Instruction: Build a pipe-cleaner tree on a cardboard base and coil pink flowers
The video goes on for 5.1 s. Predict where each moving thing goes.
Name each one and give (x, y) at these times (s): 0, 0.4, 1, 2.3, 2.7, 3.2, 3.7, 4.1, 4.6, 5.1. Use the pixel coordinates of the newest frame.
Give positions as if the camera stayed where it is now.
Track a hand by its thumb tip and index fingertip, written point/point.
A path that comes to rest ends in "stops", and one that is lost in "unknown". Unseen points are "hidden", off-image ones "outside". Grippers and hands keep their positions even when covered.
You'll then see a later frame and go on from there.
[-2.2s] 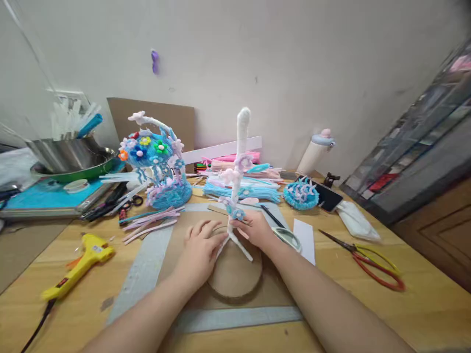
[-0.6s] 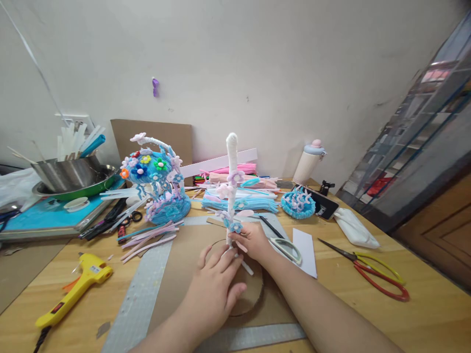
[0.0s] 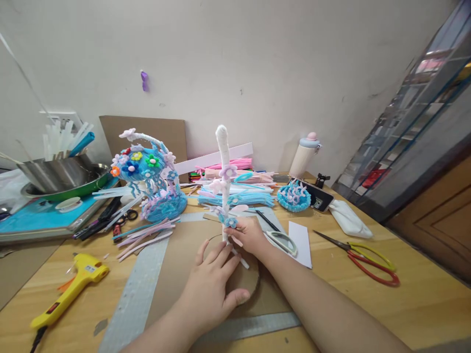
left hand: (249, 296)/(245, 259) (251, 304)/(249, 263) (252, 308)/(249, 261) (213, 254)/(227, 247) (214, 256)/(227, 247) (214, 256)/(228, 247) (229, 266)/(234, 250) (245, 270)/(235, 246) (239, 265)/(234, 248) (238, 268)/(235, 247)

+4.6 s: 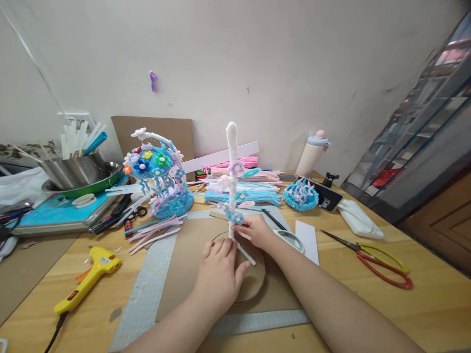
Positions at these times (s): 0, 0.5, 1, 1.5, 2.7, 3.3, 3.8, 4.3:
left hand: (246, 261)/(241, 244) (245, 264)/(242, 244) (246, 266)/(242, 245) (247, 267)/(241, 244) (248, 269)/(242, 244) (246, 267)/(243, 245) (247, 270)/(242, 245) (236, 271)/(243, 248)
right hand: (231, 227)/(235, 234) (232, 228)/(236, 237) (233, 228)/(232, 234) (235, 233)/(232, 236) (233, 236)/(231, 236) (233, 236)/(232, 235) (232, 237)/(232, 237) (253, 230)/(239, 233)

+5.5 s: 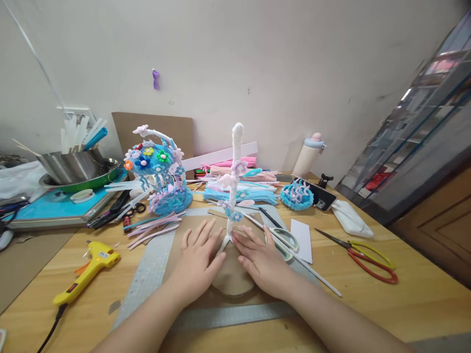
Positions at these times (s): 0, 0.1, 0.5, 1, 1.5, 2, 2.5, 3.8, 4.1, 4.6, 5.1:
left hand: (222, 252)/(226, 232) (228, 260)/(229, 234) (236, 264)/(233, 235) (238, 270)/(234, 234) (239, 272)/(233, 235) (239, 269)/(234, 234) (194, 247)/(200, 220) (226, 260)/(224, 233) (229, 260)/(227, 232) stops

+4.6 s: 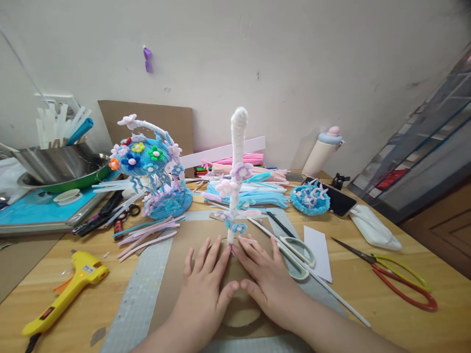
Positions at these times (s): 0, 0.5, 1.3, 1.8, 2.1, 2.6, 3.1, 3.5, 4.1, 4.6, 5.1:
right hand: (238, 282)/(232, 246) (238, 286)/(232, 247) (236, 295)/(232, 248) unknown

